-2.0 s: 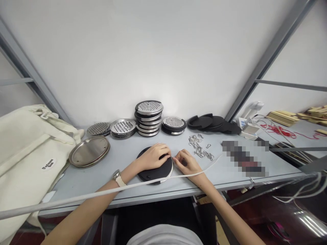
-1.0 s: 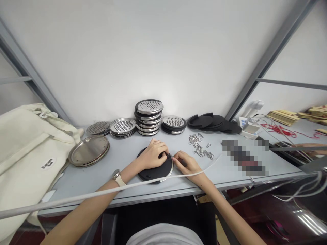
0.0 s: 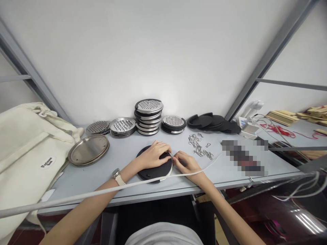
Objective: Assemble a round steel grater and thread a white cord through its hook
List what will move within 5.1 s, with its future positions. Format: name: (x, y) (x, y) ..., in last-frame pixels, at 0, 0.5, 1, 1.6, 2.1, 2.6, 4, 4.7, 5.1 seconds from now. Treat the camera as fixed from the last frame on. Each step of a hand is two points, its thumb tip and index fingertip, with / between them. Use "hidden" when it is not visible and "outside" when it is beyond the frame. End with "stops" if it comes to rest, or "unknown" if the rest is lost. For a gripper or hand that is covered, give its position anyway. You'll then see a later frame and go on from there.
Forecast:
right hand: (175, 158)/(177, 165) (175, 158)/(175, 156) (175, 159)/(173, 159) (176, 158)/(174, 157) (175, 158)/(174, 160) stops

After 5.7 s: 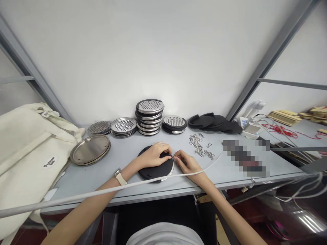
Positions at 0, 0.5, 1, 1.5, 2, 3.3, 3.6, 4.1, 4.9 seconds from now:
right hand: (176, 158)/(175, 160) (176, 158)/(176, 160) (175, 159)/(175, 160) (175, 159)/(176, 161) (174, 159)/(175, 161) (175, 158)/(175, 161) (175, 158)/(175, 161) (176, 157)/(175, 160) (175, 157)/(180, 164)

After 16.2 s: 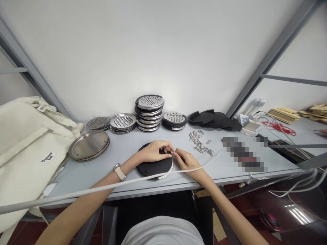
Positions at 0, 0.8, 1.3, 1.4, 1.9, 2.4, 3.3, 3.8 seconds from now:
right hand: (175, 154)/(177, 160) (173, 155)/(174, 160) (175, 153)/(179, 160) (175, 153)/(178, 160) (172, 153)/(171, 159) (172, 154)/(173, 161) (174, 154)/(175, 160) (173, 154)/(172, 159)

